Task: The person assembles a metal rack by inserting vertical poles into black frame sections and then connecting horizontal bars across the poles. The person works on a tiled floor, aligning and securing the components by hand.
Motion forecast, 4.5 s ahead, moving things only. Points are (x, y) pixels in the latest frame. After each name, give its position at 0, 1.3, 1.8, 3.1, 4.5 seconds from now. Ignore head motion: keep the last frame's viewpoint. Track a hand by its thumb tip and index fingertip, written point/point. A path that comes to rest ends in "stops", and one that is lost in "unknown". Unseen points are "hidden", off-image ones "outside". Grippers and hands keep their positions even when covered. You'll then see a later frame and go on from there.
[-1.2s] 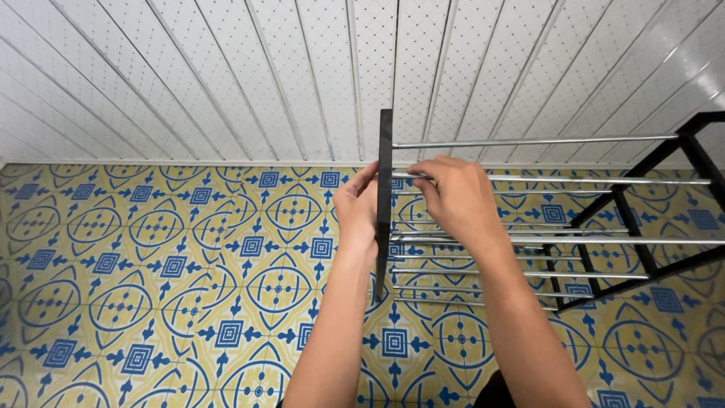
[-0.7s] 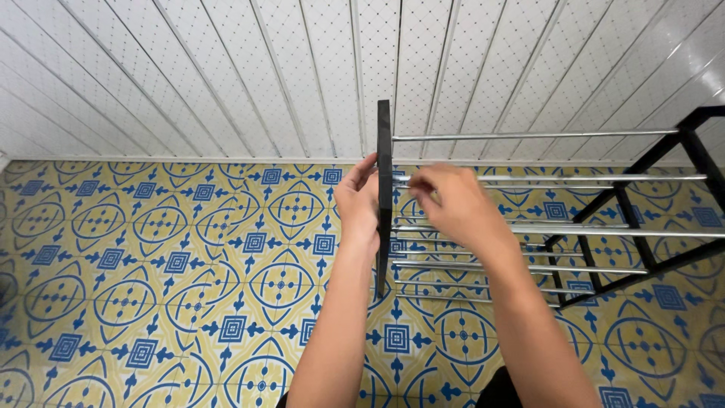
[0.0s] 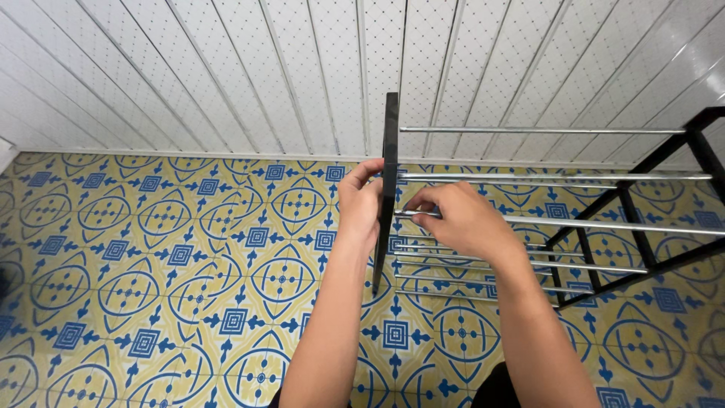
right hand: (418, 219)/(412, 208) (412, 212)/(406, 201) (417, 208)/(410, 196) (430, 211)/(433, 205) (433, 207)/(439, 206)

